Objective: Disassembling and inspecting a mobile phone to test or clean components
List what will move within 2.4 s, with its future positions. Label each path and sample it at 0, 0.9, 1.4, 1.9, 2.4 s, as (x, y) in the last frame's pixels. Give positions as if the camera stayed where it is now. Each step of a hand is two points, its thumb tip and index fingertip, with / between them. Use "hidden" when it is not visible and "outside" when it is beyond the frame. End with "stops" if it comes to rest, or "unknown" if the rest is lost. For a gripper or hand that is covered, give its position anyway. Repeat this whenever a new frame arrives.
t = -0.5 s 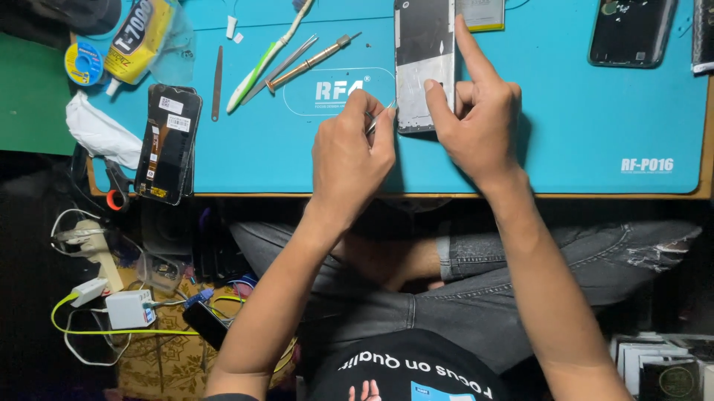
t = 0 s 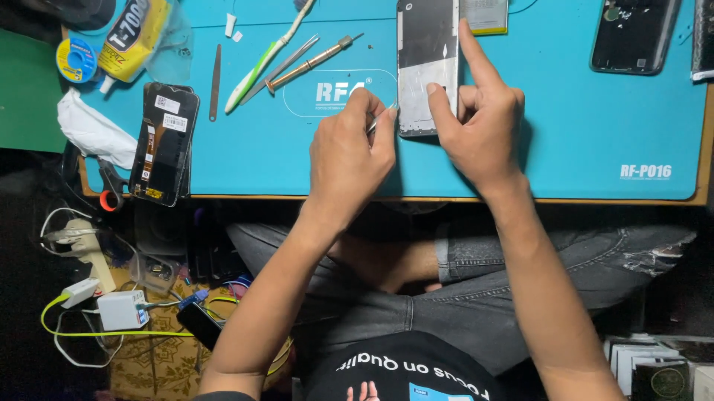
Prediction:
thin metal pry tool: (378, 120) (380, 108) (380, 104) hidden hidden
left hand: (386, 116)/(378, 124) (382, 104)/(374, 108) (383, 101)/(376, 106) (382, 87)/(373, 90) (385, 89)/(375, 95)

